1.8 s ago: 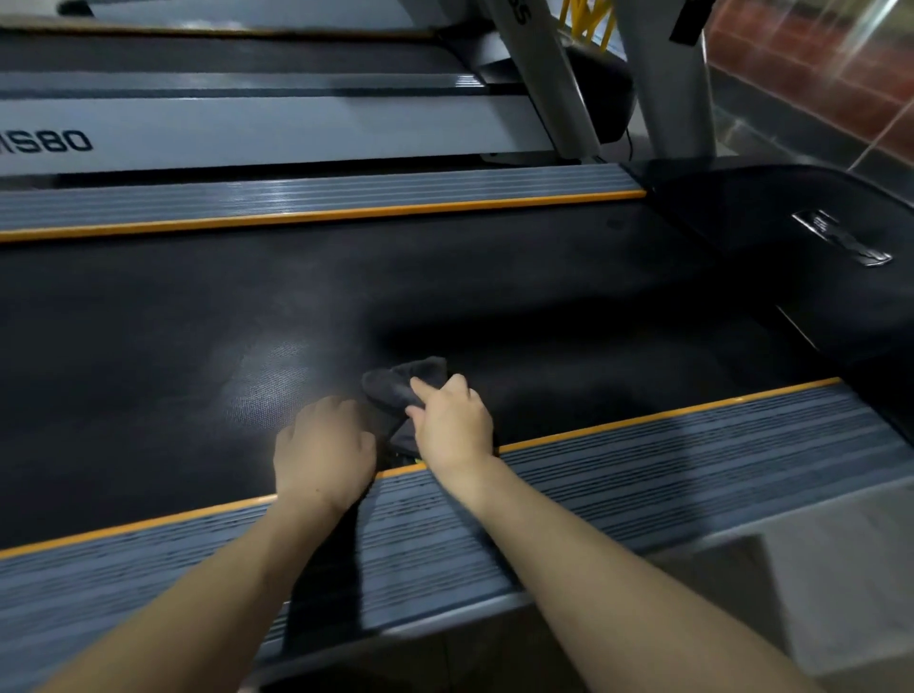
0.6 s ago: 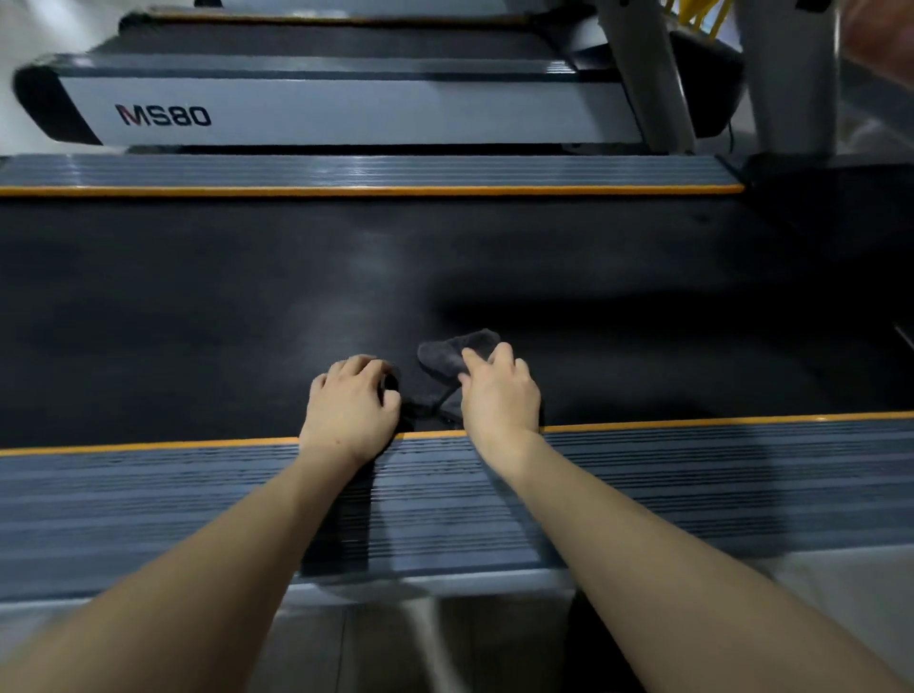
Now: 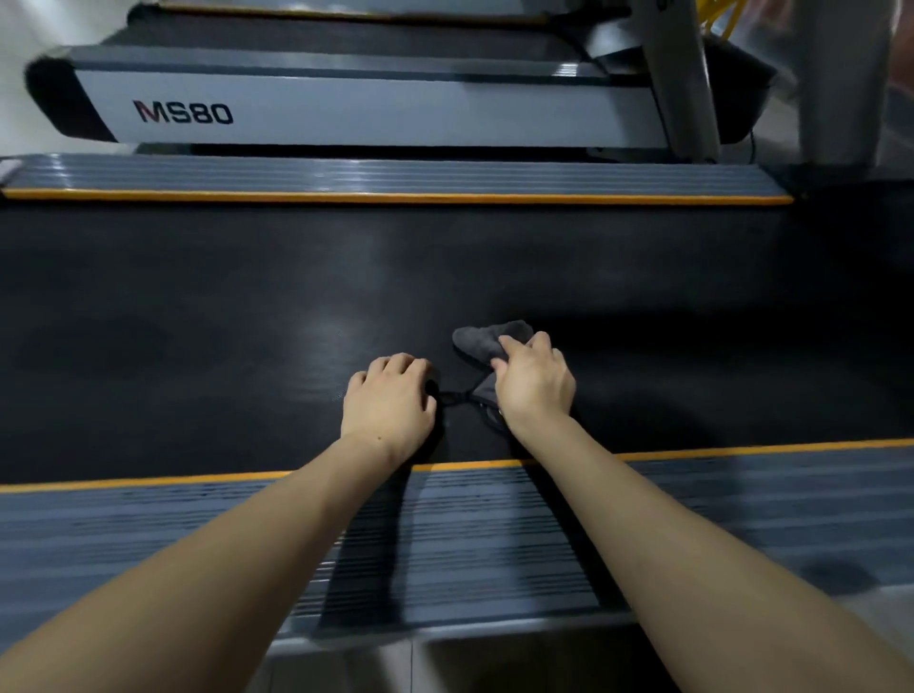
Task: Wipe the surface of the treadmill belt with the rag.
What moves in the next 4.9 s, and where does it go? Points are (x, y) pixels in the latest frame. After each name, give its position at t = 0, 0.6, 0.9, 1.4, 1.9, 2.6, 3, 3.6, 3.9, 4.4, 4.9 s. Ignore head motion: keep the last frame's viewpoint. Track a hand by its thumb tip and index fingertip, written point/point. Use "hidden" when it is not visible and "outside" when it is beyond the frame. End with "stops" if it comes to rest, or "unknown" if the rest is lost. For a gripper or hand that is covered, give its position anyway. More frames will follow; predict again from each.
dark gray rag: (493, 357) (491, 370) (487, 346) (486, 240) (381, 224) (357, 219) (493, 221) (470, 229) (319, 233) (434, 234) (482, 251)
left hand: (426, 392)/(426, 367) (408, 391)/(405, 369) (414, 355)/(416, 337) (391, 275)/(396, 260) (353, 264)/(354, 250) (325, 265)/(326, 258) (318, 276)/(318, 269) (292, 273)/(293, 262) (293, 281)/(293, 268) (304, 277)/(306, 265) (288, 283)/(289, 272)
right hand: (499, 359)/(508, 341) (497, 375)/(510, 350) (496, 349)/(500, 334) (493, 238)/(496, 238) (383, 221)/(391, 224) (348, 224)/(360, 221) (497, 226)/(503, 227) (475, 231)/(483, 229) (316, 240)/(324, 235) (426, 240)/(436, 244) (486, 252)/(498, 249)

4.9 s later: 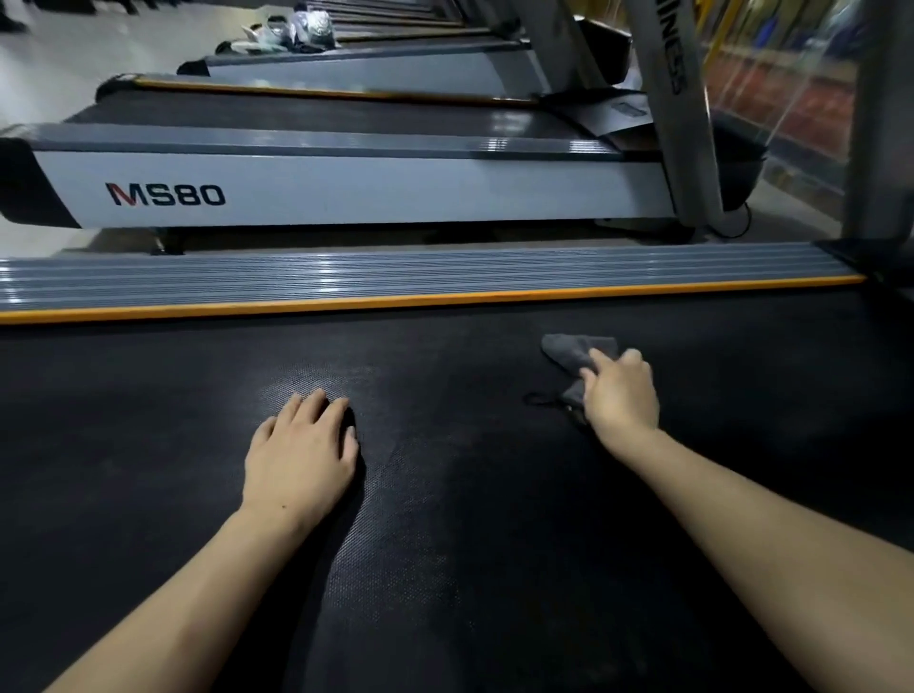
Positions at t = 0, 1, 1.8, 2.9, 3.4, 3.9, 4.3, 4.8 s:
dark gray rag: (578, 361) (378, 408) (379, 435) (608, 423) (462, 436) (416, 452) (632, 448) (395, 491)
left hand: (347, 431)/(342, 411) (360, 464)/(359, 441) (352, 492)/(346, 464) (338, 503)/(337, 474) (330, 503)/(333, 468) (343, 508)/(344, 481) (339, 519)/(337, 490) (311, 538)/(310, 512)
right hand: (587, 364)/(595, 357) (385, 429)/(391, 408) (396, 452)/(400, 422) (610, 435)/(604, 410) (482, 471)/(464, 434) (423, 489)/(420, 429) (645, 475)/(636, 434) (424, 540)/(399, 494)

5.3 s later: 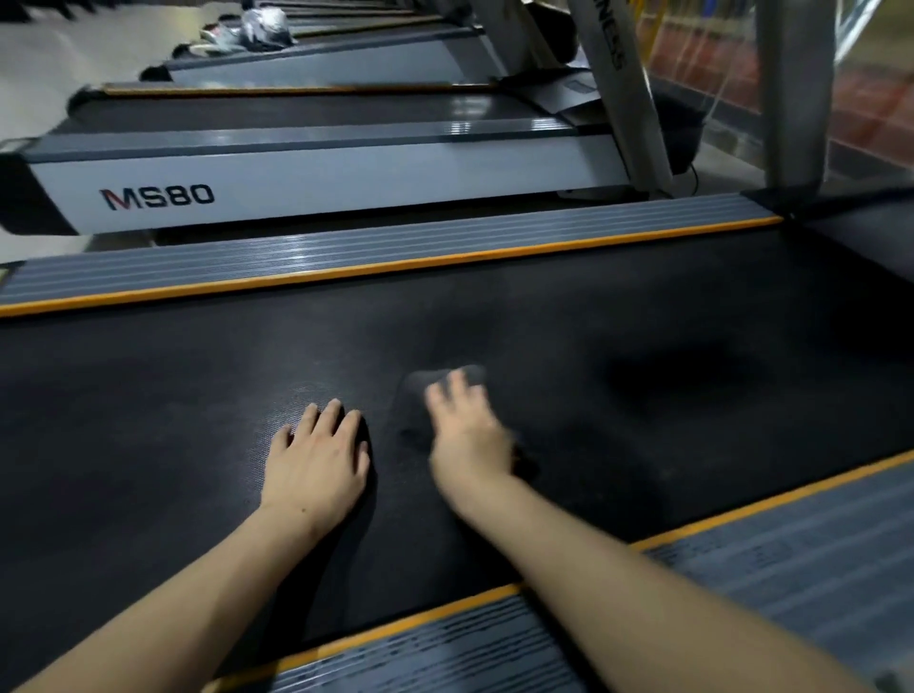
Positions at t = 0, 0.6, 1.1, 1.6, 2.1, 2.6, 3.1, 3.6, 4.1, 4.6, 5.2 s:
dark gray rag: (443, 393) (534, 405) (615, 406) (541, 449) (445, 499) (622, 434) (509, 469) (434, 531) (395, 405) (387, 323) (370, 300)
left hand: (360, 446)/(353, 432) (400, 500)/(387, 473) (399, 556)/(389, 533) (395, 554)/(381, 522) (391, 551)/(385, 529) (392, 551)/(387, 537) (387, 548)/(381, 533) (362, 537)/(357, 516) (344, 443)/(334, 421) (303, 378)/(300, 365) (240, 364)/(241, 350)
right hand: (454, 430)/(439, 384) (541, 432)/(525, 395) (631, 434)/(615, 398) (575, 480)/(540, 441) (472, 530)/(423, 500) (648, 458)/(621, 430) (549, 483)/(513, 464) (471, 530)/(437, 512) (423, 405)/(399, 391) (407, 324)/(391, 312) (366, 315)/(374, 291)

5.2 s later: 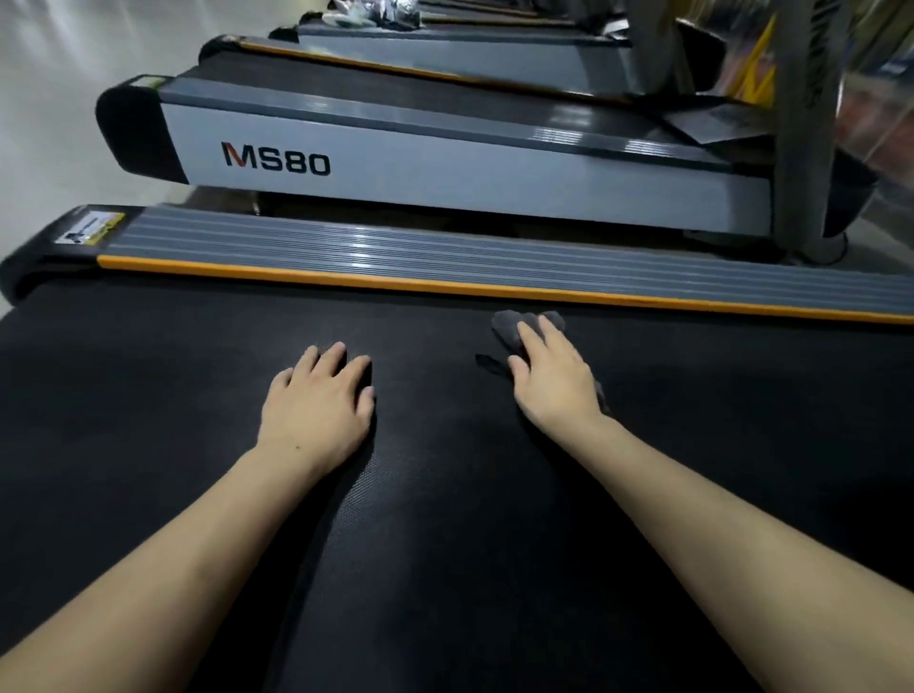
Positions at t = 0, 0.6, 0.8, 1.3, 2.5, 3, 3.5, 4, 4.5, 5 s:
dark gray rag: (523, 334) (389, 320) (521, 318) (381, 316) (476, 325) (426, 331) (374, 324) (334, 320) (309, 317) (343, 343)
left hand: (367, 387)/(364, 365) (328, 397)/(318, 363) (318, 401)/(300, 370) (308, 415)/(292, 385) (336, 436)/(312, 407) (324, 448)/(307, 414) (289, 447)/(276, 416) (235, 437)/(233, 413) (217, 457)/(207, 426) (228, 491)/(225, 458)
right hand: (517, 353)/(527, 323) (414, 343)/(390, 313) (535, 347)/(524, 315) (414, 332)/(383, 310) (498, 331)/(478, 318) (450, 332)/(430, 321) (400, 326)/(382, 314) (356, 318)/(336, 307) (334, 313)/(313, 300) (368, 346)/(345, 337)

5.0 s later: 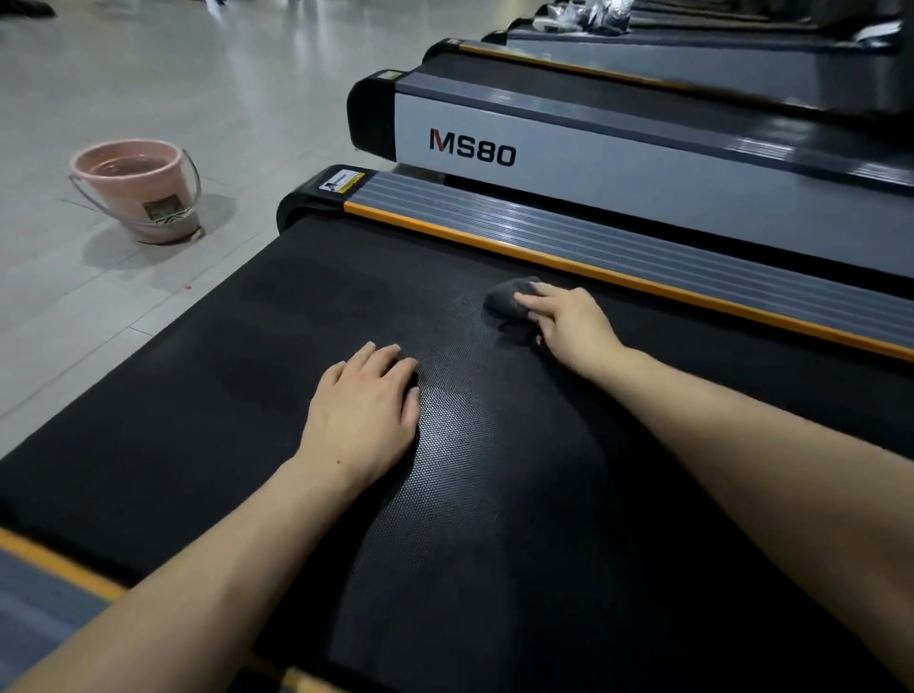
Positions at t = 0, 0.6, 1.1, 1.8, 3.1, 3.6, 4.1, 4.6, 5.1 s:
dark gray rag: (513, 303) (493, 324) (527, 351) (591, 381) (701, 593) (688, 664) (667, 687) (632, 552) (586, 497)
left hand: (412, 389)/(410, 366) (397, 420)/(394, 395) (403, 461)/(407, 435) (484, 458)/(480, 423) (590, 482)/(585, 442) (590, 546)/(584, 490) outside/(492, 605) (481, 679)/(472, 605) (404, 616)/(408, 550)
right hand: (534, 310)/(515, 299) (512, 327)/(496, 315) (549, 360)/(530, 346) (607, 398)/(589, 380) (744, 623)/(700, 599) (729, 692)/(688, 657) outside/(661, 671) (653, 573)/(629, 544) (614, 510)/(598, 484)

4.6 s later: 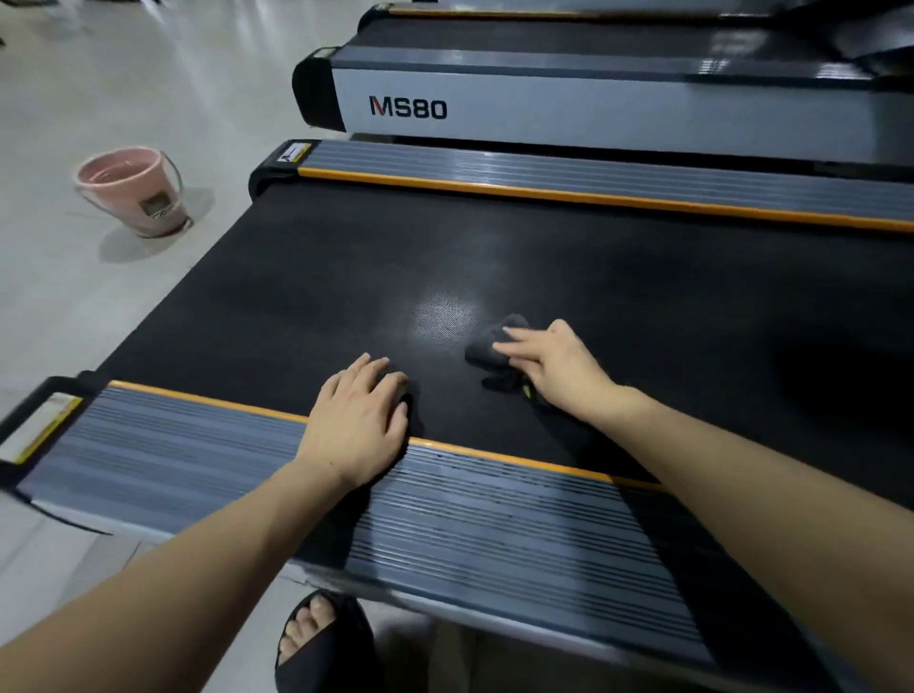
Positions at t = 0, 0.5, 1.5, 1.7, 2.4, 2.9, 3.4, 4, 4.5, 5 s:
dark gray rag: (498, 347) (476, 328) (415, 392) (411, 324) (348, 355) (358, 320) (345, 318) (394, 203) (315, 271) (301, 264)
left hand: (399, 403)/(399, 383) (356, 384)/(361, 364) (349, 379)/(354, 355) (334, 373)/(345, 350) (286, 357)/(292, 336) (289, 357)/(291, 337) (309, 352)/(312, 332) (321, 254)/(322, 242) (271, 274)/(275, 262) (269, 272)/(277, 264)
right hand: (511, 356)/(496, 344) (493, 332)/(482, 318) (435, 385)/(414, 379) (428, 323)/(416, 314) (364, 354)/(349, 349) (370, 318)/(360, 311) (360, 319)/(349, 313) (404, 206)/(405, 196) (329, 271)/(317, 265) (316, 270)/(301, 265)

